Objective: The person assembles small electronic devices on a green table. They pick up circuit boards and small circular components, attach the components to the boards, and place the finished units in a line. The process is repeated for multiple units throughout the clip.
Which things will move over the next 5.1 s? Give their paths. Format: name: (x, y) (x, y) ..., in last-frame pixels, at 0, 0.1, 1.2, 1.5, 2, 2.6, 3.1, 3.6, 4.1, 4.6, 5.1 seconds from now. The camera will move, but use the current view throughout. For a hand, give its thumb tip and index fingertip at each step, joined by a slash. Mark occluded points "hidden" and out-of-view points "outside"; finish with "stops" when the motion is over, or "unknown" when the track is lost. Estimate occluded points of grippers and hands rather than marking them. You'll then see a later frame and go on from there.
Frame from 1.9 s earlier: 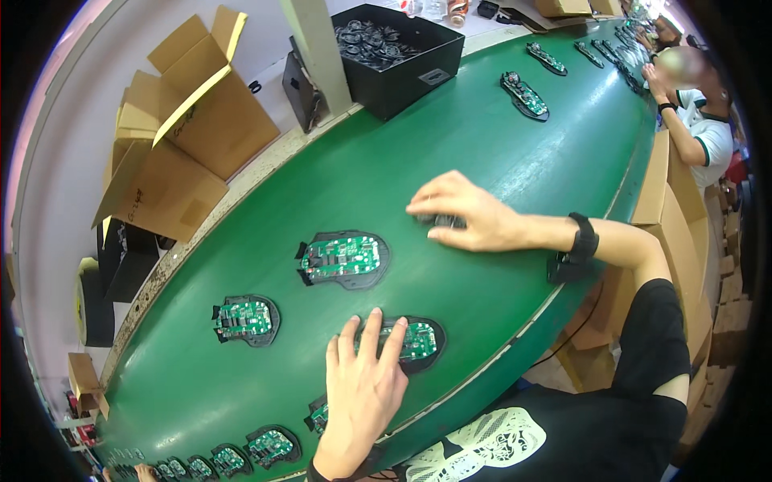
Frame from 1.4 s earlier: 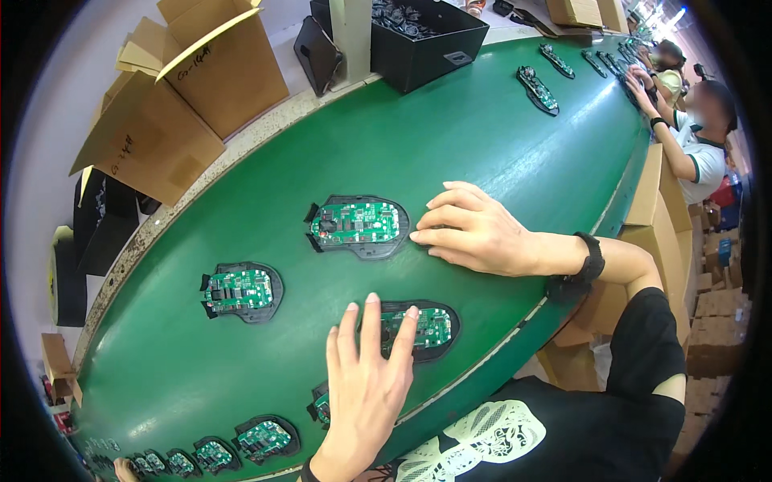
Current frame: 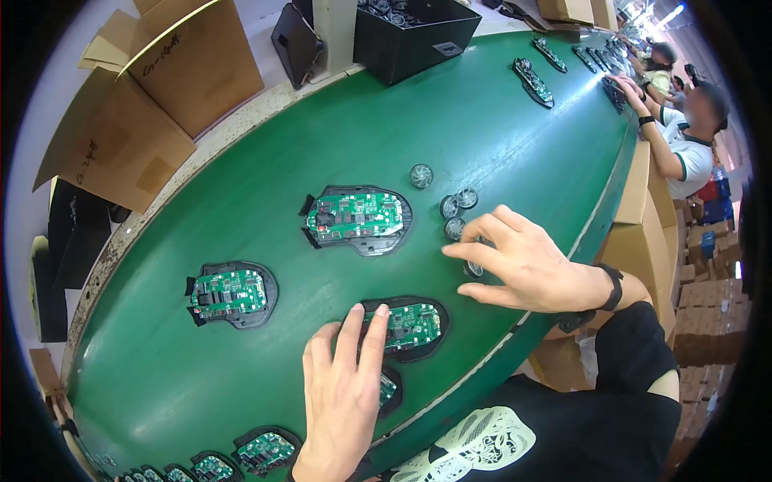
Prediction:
mouse base with green circuit board: (402, 328) (405, 326) (365, 400) (372, 388) (386, 354) (385, 358) (382, 356) (374, 351) (374, 353) (363, 371) (361, 370)
mouse base with green circuit board: (384, 390) (384, 390) (212, 376) (212, 369) stops
black scroll wheel: (474, 268) (477, 266) (433, 293) (439, 289) (412, 332) hidden hidden hidden hidden (346, 383) (349, 381)
left hand: (368, 365)/(380, 310) (369, 363)/(383, 307) (259, 422)/(225, 379) (365, 421)/(369, 384) (349, 398)/(376, 361) (370, 388)/(395, 352) (365, 386)/(388, 351) (365, 384)/(379, 354) (360, 385)/(381, 353) (359, 418)/(372, 379) (354, 408)/(381, 373)
right hand: (470, 288)/(453, 251) (480, 288)/(466, 257) (451, 300)/(427, 288) (456, 292)/(429, 276) (430, 333)/(401, 322) (395, 358)/(348, 351) (392, 352)/(358, 342) (396, 353)/(363, 347) (401, 346)/(373, 341) (411, 370)/(408, 366) (410, 363)/(424, 369)

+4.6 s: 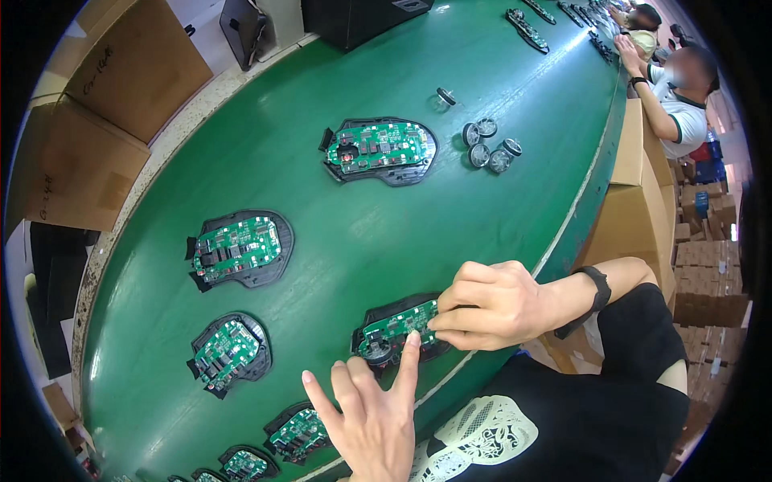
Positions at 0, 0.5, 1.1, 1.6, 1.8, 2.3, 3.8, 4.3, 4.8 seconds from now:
mouse base with green circuit board: (401, 330) (399, 329) (407, 327) (410, 331) (443, 233) (472, 44) stops
mouse base with green circuit board: (379, 149) (379, 149) (379, 149) (379, 149) (379, 149) (378, 157) (366, 364) (363, 362) (359, 362)
left hand: (393, 388)/(404, 341) (387, 377)/(411, 334) (389, 373)/(408, 332) (380, 363)/(379, 303) (318, 308)/(299, 234) (396, 220)/(389, 154) (363, 387)/(374, 351) (358, 389)/(371, 355) (352, 388)/(369, 355)
right hand: (444, 326)/(442, 321) (441, 318)/(459, 322) (453, 333)/(437, 321) (428, 347)/(396, 294) (450, 267)/(437, 207) (460, 87)/(464, 56) (379, 361)/(323, 358) (374, 355)/(334, 354) (375, 356)/(333, 340)

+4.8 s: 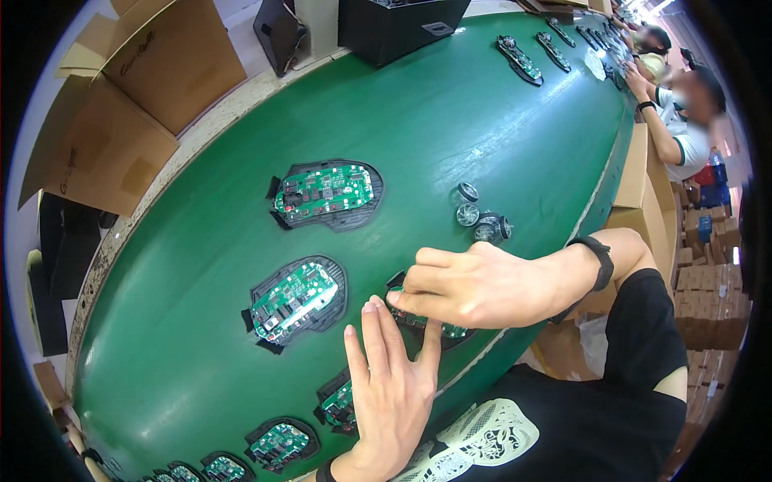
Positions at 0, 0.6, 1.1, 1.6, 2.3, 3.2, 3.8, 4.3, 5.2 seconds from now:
mouse base with green circuit board: (429, 311) (422, 304) (419, 325) (421, 328) (414, 325) (423, 361) (422, 404) (398, 405) (472, 87)
mouse base with green circuit board: (340, 401) (340, 401) (340, 401) (340, 401) (340, 401) (340, 401) (340, 401) (340, 401) (367, 393)
left hand: (407, 352)/(427, 316) (404, 342)/(415, 317) (398, 369)/(385, 311) (394, 364)/(399, 304) (381, 364)/(410, 327) (400, 378)/(392, 345) (384, 392)/(382, 381) (374, 388)/(370, 379) (361, 423)/(340, 381)
right hand: (438, 311)/(402, 293) (433, 306)/(395, 296) (454, 327)/(441, 289) (449, 327)/(437, 295) (448, 325)/(446, 317) (436, 355)/(426, 337) (427, 393)/(428, 379) (418, 389)/(418, 374) (482, 89)/(501, 78)

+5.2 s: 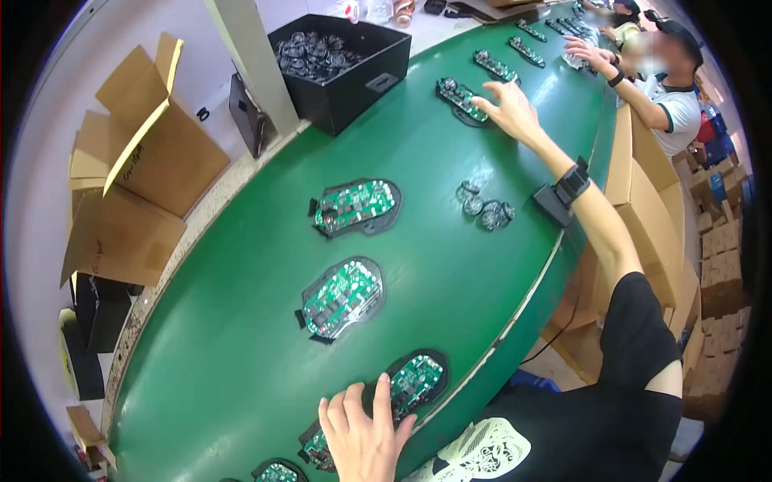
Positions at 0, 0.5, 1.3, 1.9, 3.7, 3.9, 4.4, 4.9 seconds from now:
mouse base with green circuit board: (355, 207) (355, 207) (244, 336) (267, 313) stops
mouse base with green circuit board: (341, 298) (341, 298) (187, 374) (191, 368) stops
mouse base with green circuit board: (410, 384) (414, 381) (414, 381) (415, 368) (384, 353) (389, 370) (391, 364) (346, 367)
bunch of black scroll wheels: (485, 207) (485, 207) (485, 207) (488, 191) (443, 271) stops
left hand: (407, 420)/(384, 378) (399, 414)/(375, 361) (185, 405)/(174, 374) (404, 391)/(408, 342) (391, 393)/(388, 356) (390, 400)/(391, 371) (384, 395)/(387, 362) (374, 413)/(360, 376)
right hand: (472, 102)/(487, 87) (484, 178)/(477, 147) (288, 335)/(253, 300) (477, 208)/(473, 164) (393, 349)/(353, 337) (397, 366)/(358, 351) (403, 355)/(361, 346) (391, 364)/(384, 356)

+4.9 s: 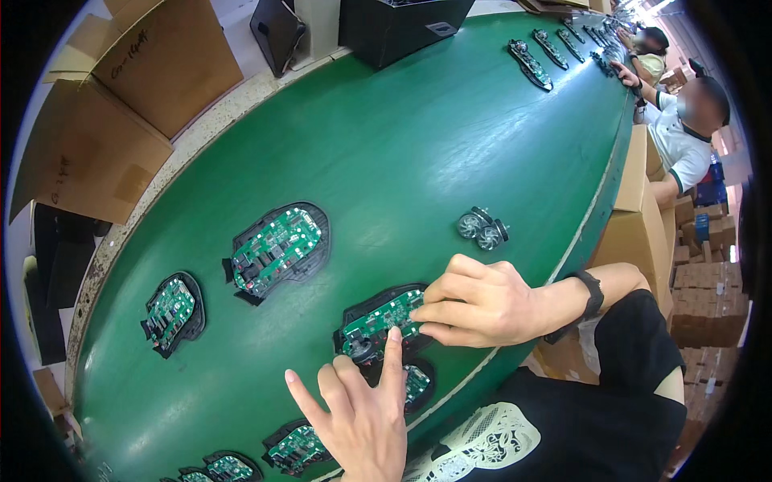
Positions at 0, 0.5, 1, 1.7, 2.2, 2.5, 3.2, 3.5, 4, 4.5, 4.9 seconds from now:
mouse base with green circuit board: (386, 322) (388, 321) (394, 329) (427, 399) (418, 410) (395, 424) (390, 294) (498, 88) (495, 97) stops
mouse base with green circuit board: (404, 386) (404, 386) (404, 386) (404, 386) (404, 386) (404, 386) (404, 386) (391, 386) (357, 378) (369, 366) (378, 366)
left hand: (395, 379)/(392, 335) (396, 375)/(392, 330) (380, 372)/(373, 323) (386, 412)/(386, 406) (379, 422)/(380, 415) (351, 434)/(350, 430) (321, 422)/(250, 359) (385, 442)/(368, 401) (344, 419)/(375, 384) (338, 430)/(348, 397) (338, 428)/(353, 399)
right hand: (429, 323)/(427, 312) (425, 316)/(420, 315) (427, 328)/(413, 295) (433, 408)/(432, 397) (421, 419)/(426, 408) (399, 435)/(399, 424) (410, 292)/(408, 264) (508, 95)/(513, 94) (483, 222)/(474, 182) (364, 357)/(328, 339) (356, 366)/(319, 356)

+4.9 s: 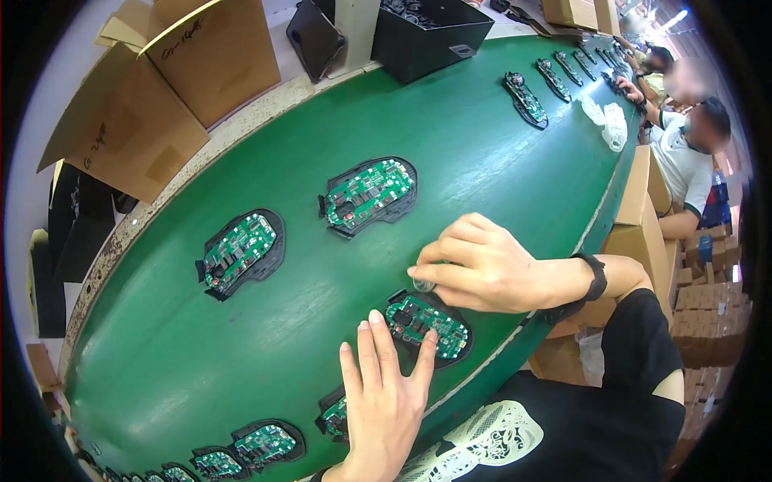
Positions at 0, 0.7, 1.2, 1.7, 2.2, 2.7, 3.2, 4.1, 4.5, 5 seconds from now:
mouse base with green circuit board: (428, 327) (424, 328) (419, 324) (412, 325) (393, 335) (392, 334) (398, 332) (480, 116) (471, 125) (471, 125)
mouse base with green circuit board: (337, 413) (337, 413) (337, 413) hidden hidden hidden hidden (355, 390) (346, 396) (343, 392)
black scroll wheel: (423, 282) hidden hidden (390, 328) (369, 351) (371, 351) (373, 352) hidden hidden hidden
black scroll wheel: hidden (445, 247) (445, 247) (445, 247) (445, 247) (445, 247) (445, 247) (445, 247) (444, 251) (380, 344)
left hand: (407, 373)/(430, 332) (405, 366)/(419, 333) (405, 358)/(420, 329) (403, 373)/(415, 330) (386, 383)/(402, 340) (394, 382)/(402, 338) (387, 376)/(400, 340) (336, 415)/(343, 374) (326, 423)/(359, 391) (313, 432)/(336, 403)
right hand: (439, 292)/(416, 274) (432, 324)/(396, 311) (436, 330)/(409, 306) (441, 315)/(422, 298) (431, 332)/(432, 325) (428, 328)/(438, 327) (441, 339)/(429, 330) (474, 148)/(497, 112) (435, 271)/(439, 219) (358, 380)/(360, 349)

